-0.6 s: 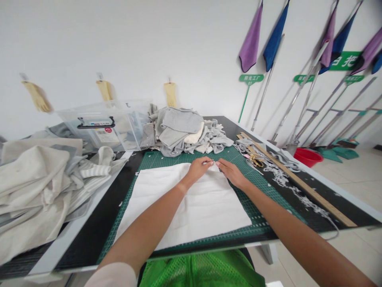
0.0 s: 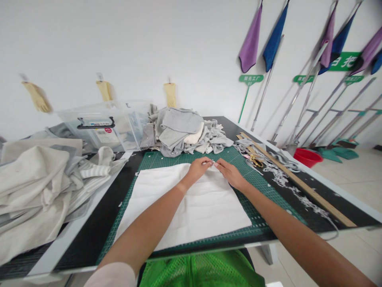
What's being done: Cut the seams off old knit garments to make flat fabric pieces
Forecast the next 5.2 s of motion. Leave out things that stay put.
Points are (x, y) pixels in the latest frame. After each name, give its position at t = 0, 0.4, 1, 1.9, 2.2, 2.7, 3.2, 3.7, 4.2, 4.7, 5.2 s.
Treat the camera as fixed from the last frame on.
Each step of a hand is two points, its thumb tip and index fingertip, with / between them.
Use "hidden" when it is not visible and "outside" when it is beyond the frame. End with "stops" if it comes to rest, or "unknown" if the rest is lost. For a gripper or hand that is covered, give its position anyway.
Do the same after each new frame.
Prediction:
small blue thread snips: (215, 163) (215, 164) (215, 163) (215, 164) (215, 163) (215, 163) (215, 162) (215, 163) (220, 162) (224, 163) (224, 163)
left hand: (211, 163)/(213, 164) (211, 164)/(213, 164) (211, 164)/(213, 164) (211, 164)/(213, 165) (212, 164)/(213, 165) (212, 164)/(213, 165) (212, 162)/(213, 164) (212, 163)/(213, 164) (210, 161)/(211, 162) (210, 163)/(210, 161) (204, 155)/(205, 154)

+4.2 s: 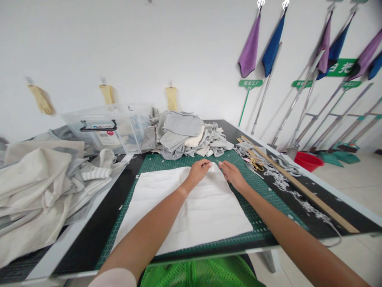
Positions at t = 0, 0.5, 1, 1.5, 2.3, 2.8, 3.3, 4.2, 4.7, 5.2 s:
white fabric piece: (184, 206) (184, 206) (185, 204) (180, 183) (194, 109) (187, 199) (191, 206) stops
small blue thread snips: (221, 165) (225, 167) (224, 166) (225, 168) hidden hidden (217, 158) (216, 159) (213, 159) (212, 160)
left hand: (211, 164)/(212, 165) (211, 167)/(210, 164) (205, 159)/(206, 158) (188, 127)/(189, 126) (91, 8)/(128, 34) (162, 147)/(163, 150) (205, 159)/(206, 154) (207, 159)/(208, 158) (208, 159)/(208, 160) (208, 159)/(209, 161)
right hand: (220, 162)/(222, 170) (219, 166)/(220, 169) (218, 168)/(223, 173) (220, 174)/(227, 176) unknown

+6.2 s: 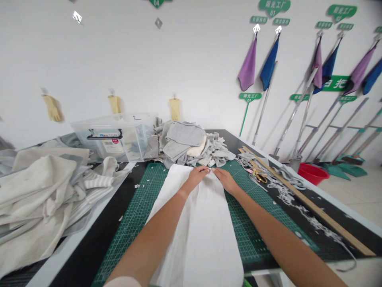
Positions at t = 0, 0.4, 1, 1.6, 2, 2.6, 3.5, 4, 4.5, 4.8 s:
white fabric piece: (195, 219) (195, 219) (196, 219) (195, 220) (195, 219) (196, 215) (185, 158) (185, 213) (193, 213) (191, 214)
small blue thread snips: (213, 171) (213, 170) (211, 170) (212, 170) (214, 169) (219, 168) (253, 148) (226, 175) (229, 171) (232, 171)
left hand: (210, 170)/(210, 172) (210, 170)/(210, 172) (209, 170)/(210, 171) (209, 170)/(210, 171) (208, 168)/(209, 170) (205, 158)/(205, 158) (120, 96)/(125, 102) (144, 174)/(147, 170) (213, 171)/(213, 165) (219, 177)/(220, 176)
right hand: (214, 169)/(214, 177) (213, 169)/(213, 176) (212, 170)/(215, 177) (212, 170)/(215, 177) (214, 167)/(214, 174) (212, 170)/(212, 173) (240, 157)/(235, 156) (221, 178)/(225, 181) (221, 172)/(221, 173) (224, 172)/(224, 173)

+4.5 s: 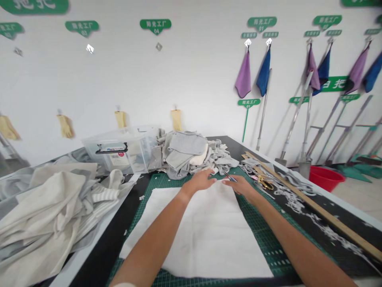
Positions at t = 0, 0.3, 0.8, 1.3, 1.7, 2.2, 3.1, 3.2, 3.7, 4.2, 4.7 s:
small blue thread snips: (231, 179) (235, 178) (235, 179) (230, 182) (229, 183) (225, 181) stops
left hand: (215, 180)/(215, 174) (222, 185)/(223, 184) (223, 182)/(224, 181) (222, 179)/(222, 180) stops
right hand: (223, 180)/(224, 181) (226, 180)/(227, 181) (227, 179)/(228, 182) (227, 176)/(228, 185) (226, 177)/(229, 186) (226, 179)/(229, 188) stops

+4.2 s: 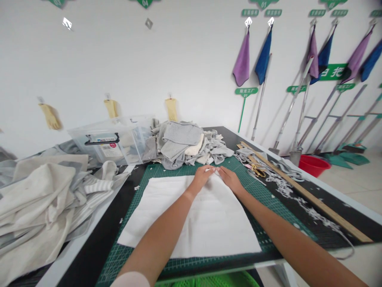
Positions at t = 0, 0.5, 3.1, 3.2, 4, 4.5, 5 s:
white fabric piece: (189, 213) (189, 213) (172, 179) (172, 180) (178, 206) (176, 210) (176, 210)
small blue thread snips: (217, 169) (217, 169) (254, 138) (248, 138) (216, 167) (212, 175) (205, 177)
right hand: (218, 169)/(220, 176) (218, 168)/(221, 177) (238, 144)/(245, 151) (234, 145)/(240, 152) (211, 168)/(212, 171) (209, 169)/(211, 177) (205, 174)/(209, 183)

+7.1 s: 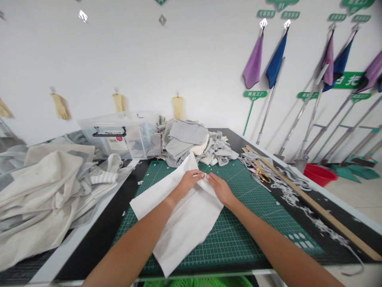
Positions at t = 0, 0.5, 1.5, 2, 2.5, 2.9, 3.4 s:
white fabric piece: (179, 209) (180, 209) (179, 209) (180, 210) (180, 211) (179, 210) (192, 184)
small blue thread snips: (207, 176) (208, 176) (208, 176) (212, 175) (218, 170) (215, 174) (225, 172)
left hand: (205, 175)/(205, 177) (205, 174)/(206, 176) (206, 174)/(206, 176) (205, 173)/(206, 175) (206, 173)/(206, 172) (202, 164)/(203, 164) (173, 126)/(174, 125)
right hand: (209, 176)/(210, 184) (209, 176)/(211, 184) (208, 176)/(210, 183) (211, 172)/(211, 180) (213, 171)/(213, 175) (209, 176)/(210, 179) (213, 175)/(212, 175)

